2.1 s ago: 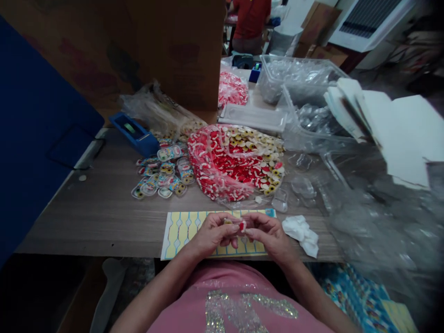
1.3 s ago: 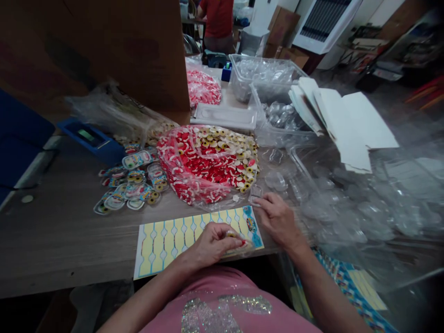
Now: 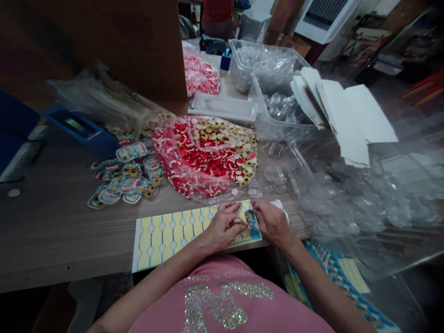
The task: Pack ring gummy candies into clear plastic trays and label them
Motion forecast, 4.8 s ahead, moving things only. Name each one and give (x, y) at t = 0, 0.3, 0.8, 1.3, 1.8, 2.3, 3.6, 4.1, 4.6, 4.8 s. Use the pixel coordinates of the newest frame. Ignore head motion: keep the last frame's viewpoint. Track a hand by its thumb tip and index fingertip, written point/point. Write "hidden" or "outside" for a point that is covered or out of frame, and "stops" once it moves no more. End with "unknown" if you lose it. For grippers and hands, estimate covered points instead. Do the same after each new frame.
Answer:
clear tray filled with ring gummies: (240, 221) (240, 222) (240, 222) (240, 221) (239, 220) (224, 221) (216, 214) stops
blue printed label: (250, 218) (249, 220) (251, 221) (255, 224) (327, 277) (212, 262) (202, 234) (203, 235) (198, 236) (198, 236)
left hand: (247, 228)/(247, 229) (247, 229)/(249, 230) (248, 229)/(247, 231) (246, 228)/(248, 229) (245, 226)/(246, 225) (232, 217)/(233, 220) (221, 215)/(221, 218) (221, 212)/(222, 213) stops
right hand: (256, 210)/(251, 211) (253, 208)/(248, 206) (257, 212)/(246, 206) (262, 208)/(257, 208) (328, 270)/(324, 269) (238, 221)/(238, 222) (225, 210)/(225, 212) (228, 209)/(224, 212) (226, 210)/(228, 209) (226, 212)/(228, 207)

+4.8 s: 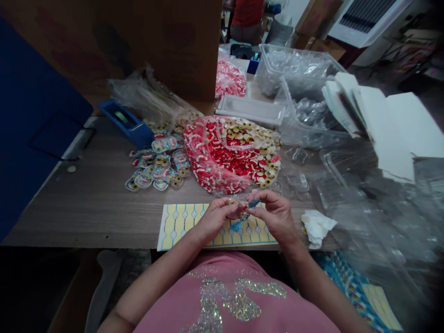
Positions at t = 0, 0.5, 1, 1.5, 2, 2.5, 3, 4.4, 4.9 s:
clear tray filled with ring gummies: (239, 207) (238, 207) (234, 208) (236, 208) (237, 208) (233, 202) (231, 197) (229, 198) (227, 201)
blue printed label: (243, 215) (241, 214) (239, 212) (239, 213) (240, 216) (238, 205) (232, 197) (229, 196) (226, 197)
left hand: (243, 206)/(244, 209) (241, 206)/(243, 209) (240, 205)/(241, 209) (241, 208)/(240, 215) (240, 210)/(239, 213) (231, 203)/(229, 199) (230, 194)/(226, 192) (229, 201)/(230, 193) (226, 203)/(225, 200)
right hand: (250, 208)/(252, 203) (248, 205)/(249, 192) (247, 204)/(253, 188) (248, 209)/(244, 205) (247, 208)/(245, 210) (234, 209)/(237, 212) (235, 199)/(237, 187) (234, 195)/(228, 198) (232, 196)/(227, 201)

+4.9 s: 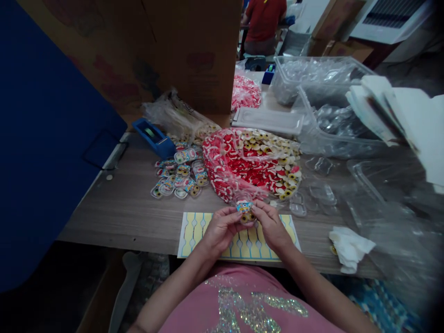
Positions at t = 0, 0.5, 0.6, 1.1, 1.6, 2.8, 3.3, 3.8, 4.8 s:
clear tray filled with ring gummies: (246, 212) (242, 207) (244, 206) (185, 177) (194, 160) hidden hidden hidden hidden
empty clear plastic tray: (298, 205) (298, 205) (298, 205) (298, 205) (298, 205) (314, 202) (292, 211) (285, 224) (250, 220)
left hand: (245, 214)/(244, 211) (244, 214)/(241, 211) (243, 213)/(240, 211) (197, 179)/(195, 177) (203, 170)/(200, 164) (246, 223)/(251, 222) (301, 218)/(292, 193) (292, 225)/(284, 202) (255, 224)/(253, 225)
right hand: (251, 207)/(245, 212) (254, 213)/(244, 207) (251, 215)/(243, 213) (299, 239)/(298, 243) (363, 294)/(340, 283) (318, 216)/(313, 216) (296, 233)/(298, 235) (291, 226)/(284, 224) (259, 218)/(256, 224)

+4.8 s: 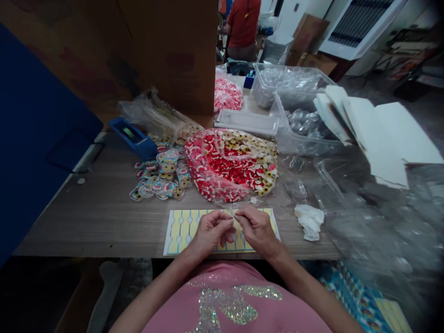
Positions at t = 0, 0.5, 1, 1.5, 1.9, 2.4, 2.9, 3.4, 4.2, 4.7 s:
label sheet with blue front and yellow back: (222, 231) (222, 231) (222, 231) (225, 233) (218, 237) (241, 205) (270, 165) (304, 224) (228, 242) (214, 244)
empty clear plastic tray: (231, 216) (217, 217) (184, 193) (190, 199) stops
left hand: (234, 220)/(234, 221) (217, 218)/(218, 219) (189, 197)/(188, 191) (211, 224)/(208, 218) (198, 237)/(199, 248) unknown
right hand: (239, 214)/(236, 220) (249, 232)/(251, 236) (259, 222)/(260, 218) (269, 210)/(266, 208) (276, 218)/(276, 204) (298, 224)/(296, 215) (325, 302)/(322, 230) (331, 249)/(333, 224) (263, 234)/(252, 220) (270, 240)/(263, 223)

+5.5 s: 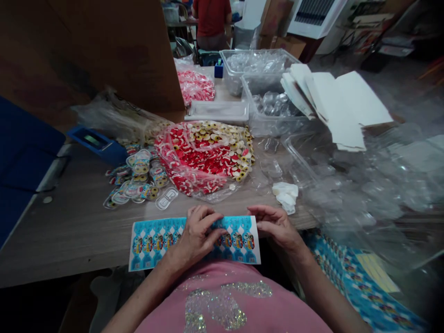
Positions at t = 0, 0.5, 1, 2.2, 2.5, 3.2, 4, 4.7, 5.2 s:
label sheet with blue front and yellow back: (194, 240) (192, 242) (182, 246) (199, 236) (198, 235) (205, 234) (212, 233) (217, 231) (215, 229)
left hand: (225, 230)/(225, 218) (237, 230)/(236, 222) (229, 223)/(229, 225) (222, 219)/(219, 222) (224, 217)/(221, 223) (215, 222)/(212, 222) (205, 221)/(205, 218) (209, 220)/(208, 225) (193, 220)/(194, 222)
right hand: (256, 227)/(250, 211) (248, 217)/(241, 222) (246, 221)/(237, 222) (248, 211)/(249, 216) (242, 211)/(240, 198) (245, 211)/(245, 215) (229, 213)/(230, 217) (214, 220)/(211, 221) (208, 218)/(202, 212)

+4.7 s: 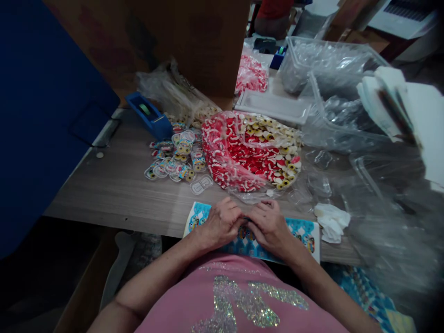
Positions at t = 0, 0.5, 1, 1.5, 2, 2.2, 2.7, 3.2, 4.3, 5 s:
label sheet with blue front and yellow back: (250, 233) (248, 231) (251, 233) (254, 232) (259, 231) stops
left hand: (244, 219)/(240, 224) (226, 214)/(226, 216) (224, 215)/(222, 215) (209, 212)/(209, 212) (212, 215)/(206, 221) (207, 218)/(203, 218) (209, 216)/(207, 217) (209, 216)/(207, 217) (211, 215)/(210, 219) (211, 216)/(213, 218)
right hand: (248, 220)/(243, 220) (242, 216)/(236, 209) (239, 214)/(237, 216) (234, 212)/(234, 214) (228, 212)/(232, 219) (228, 212)/(230, 217) (228, 212)/(227, 214) (228, 212)/(225, 212) (218, 212)/(214, 213) (218, 210)/(213, 214)

